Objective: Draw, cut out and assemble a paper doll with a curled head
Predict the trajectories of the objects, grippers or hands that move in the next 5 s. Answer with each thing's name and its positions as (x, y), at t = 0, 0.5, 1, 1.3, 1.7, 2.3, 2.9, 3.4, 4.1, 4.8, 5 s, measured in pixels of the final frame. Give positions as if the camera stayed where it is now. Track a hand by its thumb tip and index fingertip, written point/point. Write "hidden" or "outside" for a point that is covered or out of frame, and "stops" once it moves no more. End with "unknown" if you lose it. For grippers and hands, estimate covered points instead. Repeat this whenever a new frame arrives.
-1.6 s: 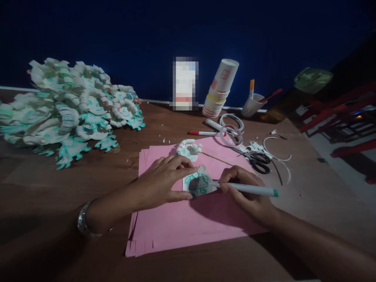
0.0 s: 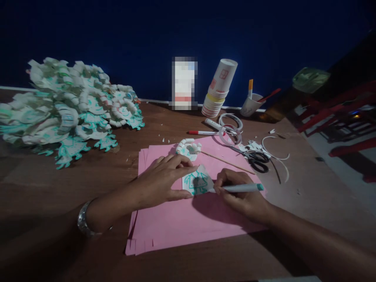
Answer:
white marker with teal end: (240, 188) (238, 189) (239, 187) (244, 181) (228, 187) (233, 186) (237, 186) (240, 168) (270, 143) (245, 148) (248, 149)
white paper piece with teal drawing: (197, 182) (197, 182) (197, 181) (197, 181) (197, 181) (196, 178) (188, 175) (187, 178) stops
curled white paper doll head: (188, 148) (188, 148) (188, 148) (188, 148) (188, 148) (188, 148) (188, 148) (188, 148) (187, 148) (197, 154) (197, 154)
left hand: (190, 194)/(201, 168) (191, 194)/(201, 168) (190, 194)/(201, 168) (189, 194)/(201, 169) (190, 196)/(200, 167) (184, 179)/(187, 154) (183, 176)/(187, 157) (177, 160)/(176, 149) (172, 152)/(176, 148) (170, 146)/(171, 146) (173, 143)/(173, 138)
right hand: (217, 191)/(220, 194) (219, 194)/(220, 196) (217, 192)/(219, 195) (222, 178)/(221, 183) (212, 181)/(212, 177) (216, 178)/(216, 178) (212, 179)/(213, 170) (223, 159)/(220, 162) (267, 137)/(250, 128) (240, 146)/(224, 136) (237, 146)/(224, 145)

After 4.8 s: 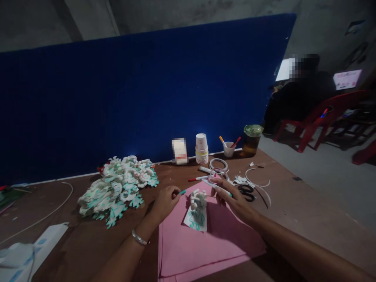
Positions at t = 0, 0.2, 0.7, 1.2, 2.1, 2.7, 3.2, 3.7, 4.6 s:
white marker with teal end: (220, 189) (218, 190) (211, 197) (210, 200) hidden hidden (234, 146) stops
teal marker cap: (182, 193) (184, 189) (190, 198) (192, 200) hidden hidden hidden hidden hidden
white paper piece with teal drawing: (196, 218) (196, 218) (196, 218) (196, 218) (196, 218) (196, 218) (196, 218) (196, 218) (191, 209)
white marker with red cap: (199, 179) (199, 179) (199, 179) (199, 179) (199, 179) (199, 179) (217, 155) (234, 134) (234, 142)
left hand: (181, 195)/(182, 195) (182, 192)/(182, 189) (189, 200)/(190, 197) (190, 201)/(193, 200) (190, 201)/(190, 195) (191, 200)/(192, 196) (191, 200)/(193, 199) (191, 199)/(193, 199) (186, 202)/(187, 199)
right hand: (216, 188)/(209, 182) (212, 189)/(209, 189) (206, 197)/(204, 199) (208, 194)/(206, 203) (232, 140)/(234, 137) (223, 145)/(220, 140) (192, 173)/(194, 174) (233, 131)/(235, 127) (227, 181)/(224, 177)

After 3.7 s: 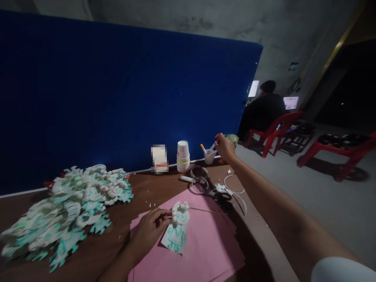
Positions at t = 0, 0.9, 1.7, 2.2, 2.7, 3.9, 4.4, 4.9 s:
white paper piece with teal drawing: (175, 238) (170, 228) (171, 231) (161, 217) (164, 220) (163, 214) (165, 215) (163, 218)
black-handled scissors: (220, 196) hidden (220, 199) (222, 201) (215, 198) (183, 234) (185, 230) (187, 226)
left hand: (171, 217)/(173, 216) (165, 221)/(167, 217) (167, 226)/(167, 218) (163, 214)/(163, 212) (165, 218)/(165, 216) (163, 215)/(161, 213) (163, 216)/(163, 216) (164, 216)/(166, 215)
right hand: (214, 141)/(216, 137) (208, 192)/(205, 188) (224, 196)/(224, 198) (234, 202)/(221, 195) (215, 204)/(207, 187) (180, 245)/(189, 245) (181, 239)/(189, 242) (183, 235)/(188, 232)

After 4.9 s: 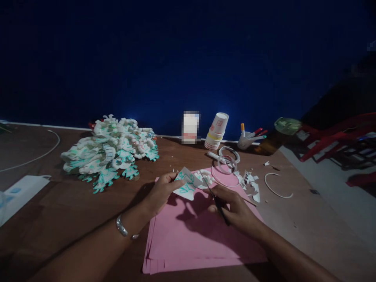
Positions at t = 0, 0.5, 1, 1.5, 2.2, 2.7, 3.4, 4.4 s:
white paper piece with teal drawing: (187, 183) (186, 185) (189, 190) (193, 181) (192, 182) (193, 182) (194, 186) (193, 192)
black-handled scissors: (216, 201) (212, 207) (210, 212) (212, 204) (211, 207) (211, 204) (213, 205) (212, 208)
left hand: (189, 181)/(189, 182) (189, 180)/(189, 186) (190, 184)/(192, 188) (195, 189)/(191, 195) (194, 187)/(191, 196) (195, 188)/(193, 193) (195, 186)/(192, 196) (193, 185)/(192, 192)
right hand: (207, 206)/(210, 205) (205, 216)/(213, 217) (202, 220)/(210, 221) (204, 212)/(209, 215) (203, 217)/(209, 218) (203, 214)/(208, 216) (205, 212)/(213, 216) (205, 218)/(212, 218)

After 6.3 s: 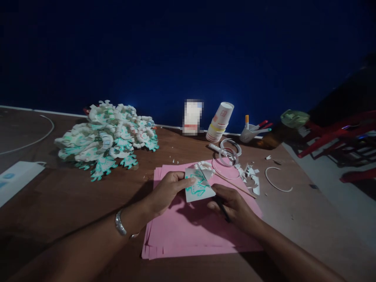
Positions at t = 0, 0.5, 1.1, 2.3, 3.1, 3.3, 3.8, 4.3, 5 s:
left hand: (199, 179)/(202, 185) (200, 180)/(198, 190) (200, 181)/(199, 188) (200, 180)/(200, 187) (200, 180)/(196, 195) (202, 181)/(199, 194) (202, 183)/(201, 196) (199, 181)/(195, 193) (196, 182)/(196, 192)
right hand: (206, 206)/(211, 206) (207, 205)/(215, 209) (207, 210)/(214, 214) (206, 208)/(216, 211) (205, 208)/(214, 210) (206, 209)/(216, 210) (206, 209)/(211, 211) (206, 210)/(211, 211) (206, 212)/(214, 213)

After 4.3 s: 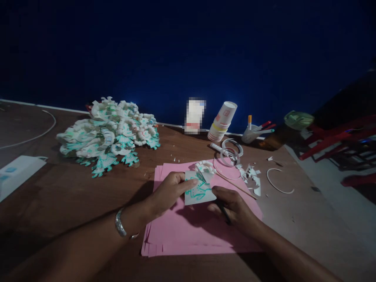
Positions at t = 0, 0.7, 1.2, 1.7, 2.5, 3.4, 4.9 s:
white paper piece with teal drawing: (199, 188) (195, 187) (191, 188) (189, 180) (188, 168) (185, 171) (189, 176)
black-handled scissors: (216, 199) (212, 197) (211, 199) (213, 196) (214, 193) (208, 204) (212, 197)
left hand: (200, 180)/(196, 192) (198, 181)/(197, 191) (197, 183)/(193, 190) (194, 179)/(196, 172) (190, 168)/(190, 169) (186, 165)/(184, 170) (198, 180)/(198, 181)
right hand: (207, 209)/(212, 211) (206, 211)/(215, 213) (206, 210)/(211, 214) (206, 206)/(215, 212) (208, 201)/(213, 208) (204, 219)/(216, 223) (205, 205)/(216, 212)

